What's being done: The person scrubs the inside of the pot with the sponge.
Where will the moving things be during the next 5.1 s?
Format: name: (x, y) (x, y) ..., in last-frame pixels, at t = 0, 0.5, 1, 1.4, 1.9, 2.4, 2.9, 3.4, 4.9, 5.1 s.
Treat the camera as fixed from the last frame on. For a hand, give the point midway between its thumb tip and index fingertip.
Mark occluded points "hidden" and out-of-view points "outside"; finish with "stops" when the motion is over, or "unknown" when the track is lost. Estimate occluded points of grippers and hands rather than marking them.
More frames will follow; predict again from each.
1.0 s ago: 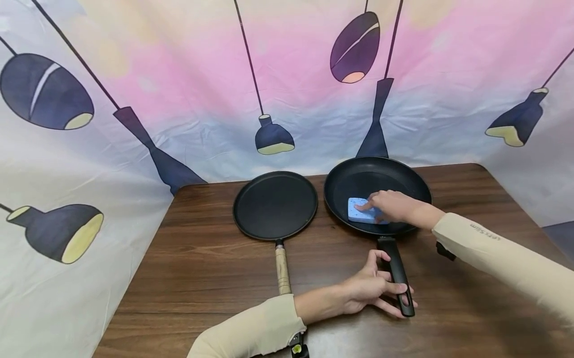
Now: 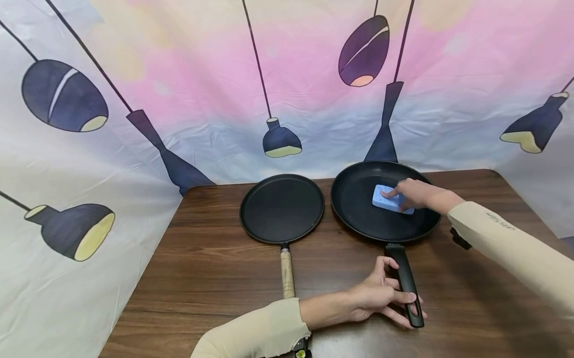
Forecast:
light blue sponge: (392, 199) (388, 223) (384, 189) (387, 184) (401, 212) (382, 209) (388, 186) (400, 210) (430, 195) (431, 218)
right hand: (383, 203) (379, 228) (377, 192) (380, 185) (390, 215) (376, 212) (381, 188) (391, 214) (429, 203) (427, 215)

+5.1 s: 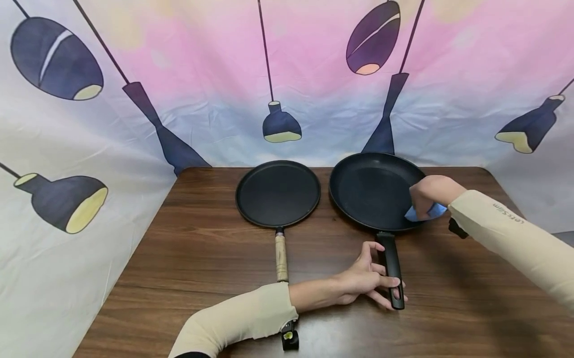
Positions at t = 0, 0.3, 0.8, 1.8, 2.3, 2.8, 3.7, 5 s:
light blue sponge: (425, 211) (403, 220) (359, 207) (399, 166) (422, 183) (433, 206) (355, 202) (378, 178)
right hand: (421, 208) (391, 224) (351, 207) (394, 167) (418, 183) (424, 208) (343, 200) (370, 178)

